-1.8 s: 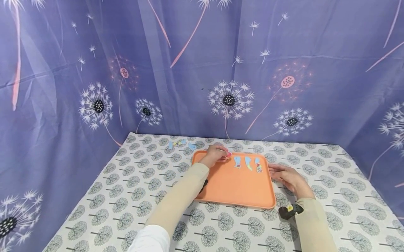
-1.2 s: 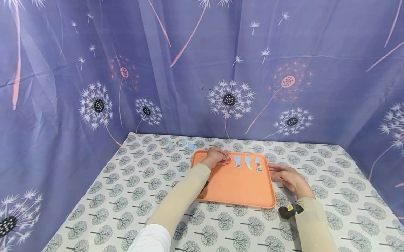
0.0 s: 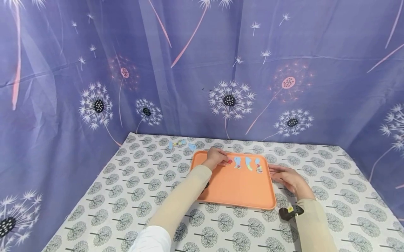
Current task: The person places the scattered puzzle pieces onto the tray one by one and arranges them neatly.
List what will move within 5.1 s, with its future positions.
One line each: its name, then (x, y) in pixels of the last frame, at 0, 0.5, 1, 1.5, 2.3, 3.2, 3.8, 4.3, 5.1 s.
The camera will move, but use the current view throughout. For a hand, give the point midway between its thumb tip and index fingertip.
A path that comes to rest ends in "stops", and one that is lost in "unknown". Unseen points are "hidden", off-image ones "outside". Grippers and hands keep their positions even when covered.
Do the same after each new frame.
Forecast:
wide light blue puzzle piece: (192, 147) (192, 147) (192, 147) (192, 147) (193, 146) (192, 146) (198, 145) (205, 146) (219, 148)
left hand: (230, 157) (222, 148) (204, 140) (194, 143) (195, 145) (192, 143) (197, 144) (205, 145) (219, 148)

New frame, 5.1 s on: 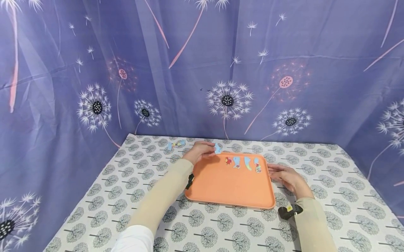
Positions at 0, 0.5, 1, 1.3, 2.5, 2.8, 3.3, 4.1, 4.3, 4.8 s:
wide light blue puzzle piece: (218, 148) (220, 153) (218, 159) stops
left hand: (218, 148) (221, 152) (220, 157) (219, 158) (213, 152) (205, 147) (180, 142) (169, 143) (169, 145) (172, 145)

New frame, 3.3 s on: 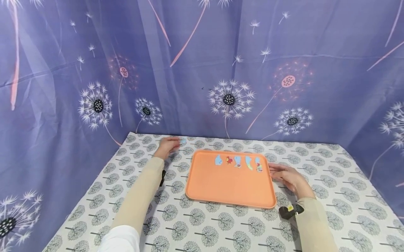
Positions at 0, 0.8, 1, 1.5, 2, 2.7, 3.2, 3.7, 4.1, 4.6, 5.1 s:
narrow light blue puzzle piece: (170, 145) (170, 145) (170, 145) (170, 144) (169, 142) (180, 143) (196, 147) (205, 153) (208, 159) stops
left hand: (181, 141) (170, 142) (170, 144) (173, 144) (170, 143) (182, 142) (197, 146) (207, 152) (210, 157) stops

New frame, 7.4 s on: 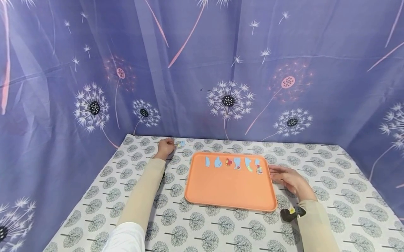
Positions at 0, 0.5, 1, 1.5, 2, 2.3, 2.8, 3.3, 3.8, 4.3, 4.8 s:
blue and yellow puzzle piece: (180, 144) (180, 145) (180, 146) (181, 145) (183, 143) (186, 144) (192, 149) (205, 157) (217, 162) (229, 166) (244, 170)
left hand: (177, 144) (179, 147) (180, 147) (181, 144) (184, 142) (187, 143) (194, 148) (207, 154) (219, 159) (231, 162) (245, 168)

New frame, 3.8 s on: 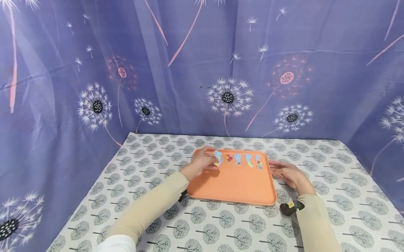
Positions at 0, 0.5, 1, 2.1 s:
blue and yellow puzzle piece: (217, 158) (229, 162) (243, 166) (251, 176)
left hand: (220, 155) (231, 159) (245, 163) (252, 173)

